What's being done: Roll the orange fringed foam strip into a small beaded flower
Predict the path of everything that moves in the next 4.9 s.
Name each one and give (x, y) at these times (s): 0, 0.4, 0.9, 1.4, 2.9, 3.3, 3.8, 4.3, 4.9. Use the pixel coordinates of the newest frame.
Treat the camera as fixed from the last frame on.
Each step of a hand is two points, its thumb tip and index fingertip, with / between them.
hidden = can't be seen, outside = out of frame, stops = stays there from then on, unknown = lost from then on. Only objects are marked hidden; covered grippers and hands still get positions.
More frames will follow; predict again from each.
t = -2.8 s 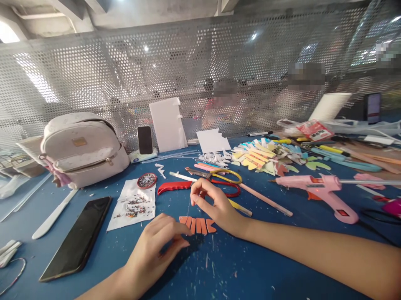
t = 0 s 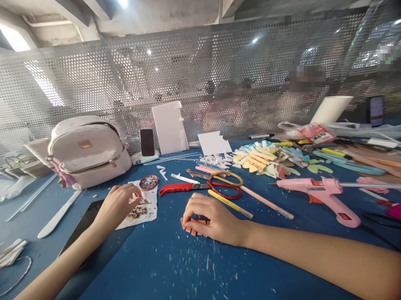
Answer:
left hand: (140, 196)/(140, 199) (139, 197)/(138, 200) (166, 212)/(168, 216) (178, 225)/(176, 223) (178, 226)/(178, 223) (181, 228)/(182, 222) (175, 228)/(175, 215) stops

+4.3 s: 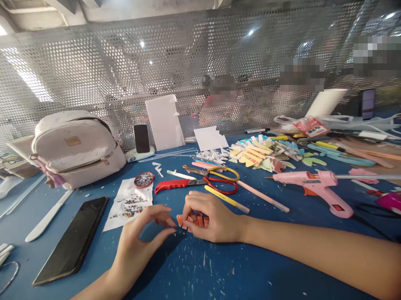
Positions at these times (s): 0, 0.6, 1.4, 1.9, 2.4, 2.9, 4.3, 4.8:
left hand: (170, 225)/(169, 213) (172, 226)/(172, 214) (170, 227)/(169, 215) (172, 226)/(171, 215) (172, 226)/(171, 214) (175, 227)/(174, 215) (173, 225)/(179, 219) (153, 197)/(156, 190)
right hand: (187, 223)/(187, 225) (187, 224)/(188, 226) (189, 223)/(190, 225) (189, 223)/(190, 225) (188, 224)/(190, 226) (186, 227)/(189, 228) (186, 209)/(179, 207) (180, 221)/(184, 225)

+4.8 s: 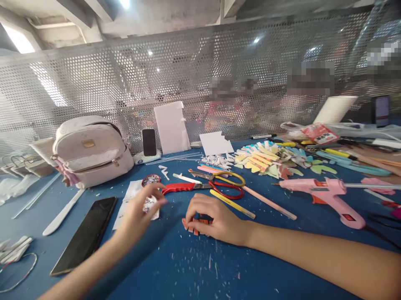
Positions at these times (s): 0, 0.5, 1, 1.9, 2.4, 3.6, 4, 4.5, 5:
left hand: (161, 199)/(163, 193) (144, 196)/(145, 199) (139, 195)/(142, 197) (141, 196)/(142, 199) (143, 195)/(143, 199) (145, 196)/(144, 200) (144, 192)/(143, 197) (142, 194)/(142, 196) (147, 192)/(145, 196)

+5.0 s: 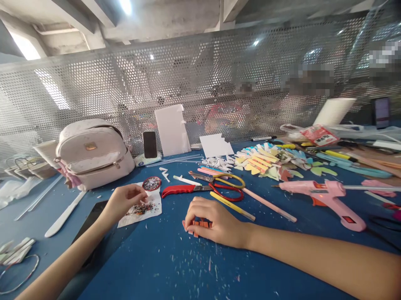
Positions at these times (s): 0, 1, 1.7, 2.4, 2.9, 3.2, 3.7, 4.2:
left hand: (148, 194)/(145, 198) (184, 234)/(176, 227) (184, 233)/(176, 225) stops
right hand: (189, 227)/(190, 231) (189, 229)/(191, 231) (193, 229)/(196, 232) (192, 229)/(196, 232) (193, 229)/(197, 232) stops

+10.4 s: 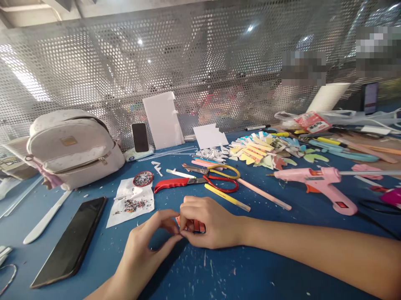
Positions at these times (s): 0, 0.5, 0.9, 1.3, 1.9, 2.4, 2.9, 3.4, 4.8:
left hand: (176, 232)/(179, 220) (167, 230)/(167, 209) (168, 230)/(167, 210) (173, 226)/(164, 204) (172, 231)/(163, 207) (173, 231)/(164, 209) (173, 230)/(165, 210) (171, 231)/(166, 212) (172, 225)/(172, 215)
right hand: (184, 231)/(186, 233) (189, 227)/(191, 230) (190, 227)/(193, 230) (193, 224)/(193, 229) (191, 228)/(195, 233) stops

